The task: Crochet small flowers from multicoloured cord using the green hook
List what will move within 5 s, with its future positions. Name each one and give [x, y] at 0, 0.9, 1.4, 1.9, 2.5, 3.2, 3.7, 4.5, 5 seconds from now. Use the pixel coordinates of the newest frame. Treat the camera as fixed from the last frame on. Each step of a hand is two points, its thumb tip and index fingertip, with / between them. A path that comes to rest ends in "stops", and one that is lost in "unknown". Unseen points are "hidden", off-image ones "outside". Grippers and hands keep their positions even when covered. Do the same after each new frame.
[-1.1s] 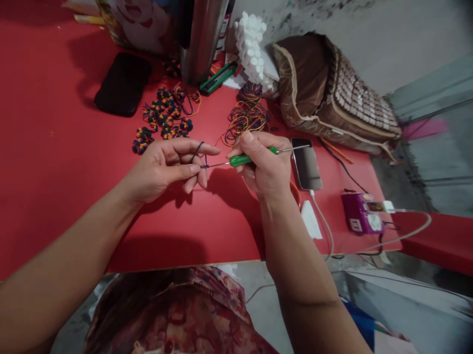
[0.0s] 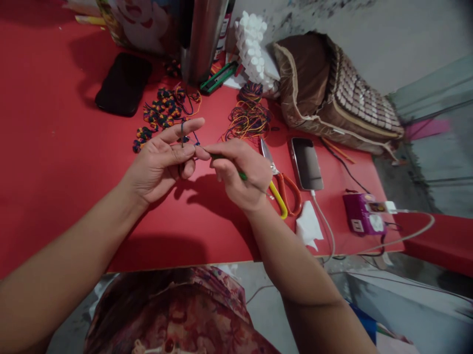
green-handled crochet hook: [230, 166] [231, 168] [247, 157] [233, 156] [230, 156] [230, 154] [226, 161] [232, 159] [242, 159]
small dark crochet piece with working cord: [197, 148] [194, 144] [195, 160] [199, 149] [193, 151] [204, 149] [196, 139] [188, 139] [190, 147]
left hand: [201, 146]/[203, 124] [199, 146]/[203, 121] [191, 160]/[210, 145] [200, 161]/[208, 133] [192, 149]/[199, 130] [199, 156]/[208, 134] [196, 143]/[201, 120] [185, 141]/[194, 114] [179, 145]/[199, 126]
right hand: [212, 159]/[198, 155] [220, 150]/[203, 159] [249, 119]/[222, 157] [241, 123]/[206, 147] [234, 121]/[207, 151] [245, 117]/[205, 138] [230, 137]/[208, 144] [240, 136]/[213, 148] [251, 132]/[216, 152]

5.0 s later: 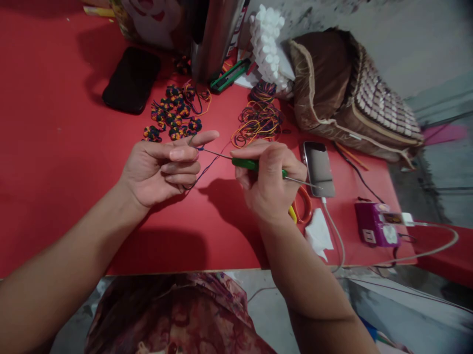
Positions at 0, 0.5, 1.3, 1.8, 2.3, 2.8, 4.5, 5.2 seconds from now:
green-handled crochet hook: [259, 167] [262, 168] [260, 168] [262, 170] [263, 168] [248, 161] hidden [250, 165]
small dark crochet piece with working cord: [200, 148] [202, 154] [201, 152] [200, 155] [199, 163] [207, 155] [204, 163] [211, 158]
left hand: [188, 147]/[209, 127] [193, 147]/[216, 123] [193, 159]/[222, 131] [186, 155]/[220, 133] [185, 161]/[226, 143] [199, 165]/[224, 139] [205, 170]/[228, 130] [204, 158]/[222, 128]
right hand: [273, 139]/[230, 157] [277, 132]/[233, 162] [274, 142]/[231, 159] [279, 140]/[231, 162] [285, 134]/[234, 163] [270, 126]/[224, 151] unknown

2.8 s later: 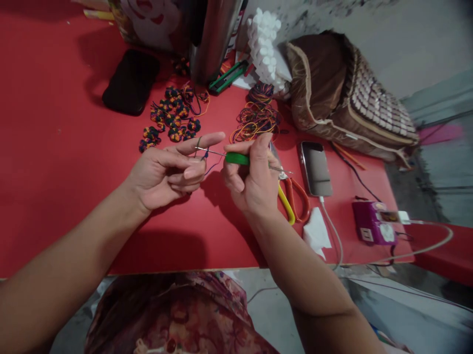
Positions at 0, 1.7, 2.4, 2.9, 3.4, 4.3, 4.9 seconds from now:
green-handled crochet hook: [246, 160] hidden [247, 164] [250, 163] [264, 170] [219, 182] [223, 186]
left hand: [198, 164]/[222, 138] [203, 169]/[226, 130] [202, 157]/[220, 128] [198, 163]/[225, 129] [204, 162]/[225, 133] [209, 152]/[214, 113] [210, 155]/[217, 115]

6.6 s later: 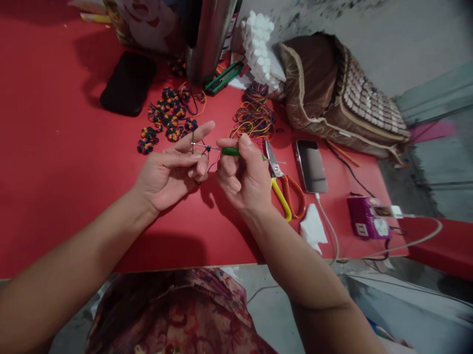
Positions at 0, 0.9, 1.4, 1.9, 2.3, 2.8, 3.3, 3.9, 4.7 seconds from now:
green-handled crochet hook: [241, 152] [238, 153] [244, 151] [242, 154] [236, 165] [230, 165] [224, 166] [232, 161] [241, 163]
small dark crochet piece with working cord: [208, 148] [200, 152] [207, 149] [198, 146] [198, 146] [206, 148] [201, 144] [192, 139] [188, 146]
left hand: [202, 156]/[214, 127] [196, 149]/[208, 126] [200, 146]/[209, 121] [194, 151]/[208, 116] [195, 150]/[210, 114] [200, 154]/[210, 119] [191, 152]/[203, 110] [185, 144]/[195, 111] [179, 139]/[199, 121]
right hand: [240, 126]/[215, 144] [224, 145]/[216, 151] [230, 139]/[222, 143] [222, 145]/[213, 137] [219, 154]/[204, 147] [217, 154]/[204, 144] [209, 162]/[198, 140] [219, 156]/[208, 141] [226, 155]/[211, 148]

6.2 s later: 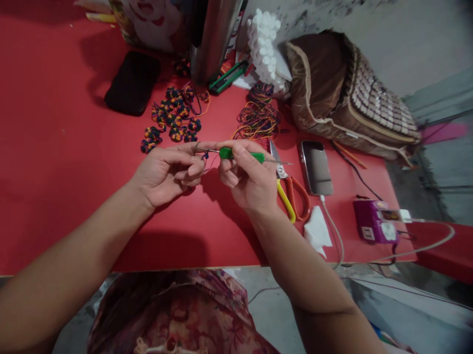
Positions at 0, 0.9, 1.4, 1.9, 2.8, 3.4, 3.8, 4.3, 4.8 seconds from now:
green-handled crochet hook: [242, 155] [241, 152] [239, 158] [248, 159] [229, 142] [231, 147] [230, 146] [227, 139] [231, 142]
small dark crochet piece with working cord: [205, 155] [206, 153] [207, 155] [213, 156] [199, 141] [200, 141] [199, 142] [205, 142] [200, 144]
left hand: [201, 162]/[214, 150] [214, 142]/[207, 154] [215, 144]/[206, 156] [221, 146]/[213, 154] [199, 126]/[202, 130] [202, 129]/[202, 130] [200, 126]/[201, 131] [205, 131]/[207, 132] [200, 129]/[205, 129]
right hand: [231, 141]/[219, 149] [203, 156]/[207, 164] [201, 162]/[214, 160] [216, 145]/[223, 149] [196, 157]/[197, 158] [203, 152]/[204, 155] [197, 154]/[202, 158] [187, 141]/[203, 162] [185, 155]/[199, 167]

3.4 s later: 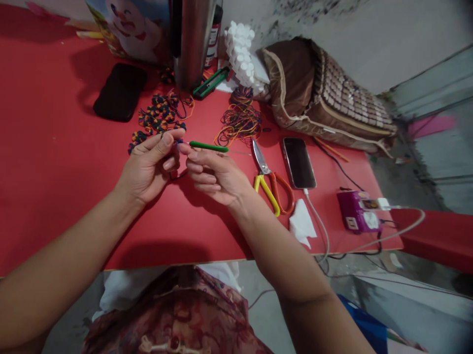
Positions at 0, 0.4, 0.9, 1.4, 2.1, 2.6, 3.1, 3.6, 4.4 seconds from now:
green-handled crochet hook: [208, 147] [208, 146] [204, 139] [207, 142] [203, 153] [201, 152] [212, 180] [209, 172] [213, 173]
small dark crochet piece with working cord: [179, 143] [179, 144] [184, 143] [179, 145] [178, 152] [169, 149] [181, 158] [184, 158] [186, 156]
left hand: [181, 131]/[180, 133] [180, 130]/[181, 133] [184, 133]/[186, 134] [179, 131]/[183, 132] [184, 134]/[183, 135] [174, 127]/[178, 130] [192, 145]/[195, 147] [195, 149]/[195, 142] [193, 143]/[191, 141]
right hand: [181, 151]/[183, 154] [175, 154]/[183, 158] [166, 143]/[184, 161] [162, 154]/[180, 167] [157, 167]/[177, 175] [160, 177]/[177, 170] [189, 167]/[183, 162] [179, 167]/[190, 162] [177, 157]/[194, 159]

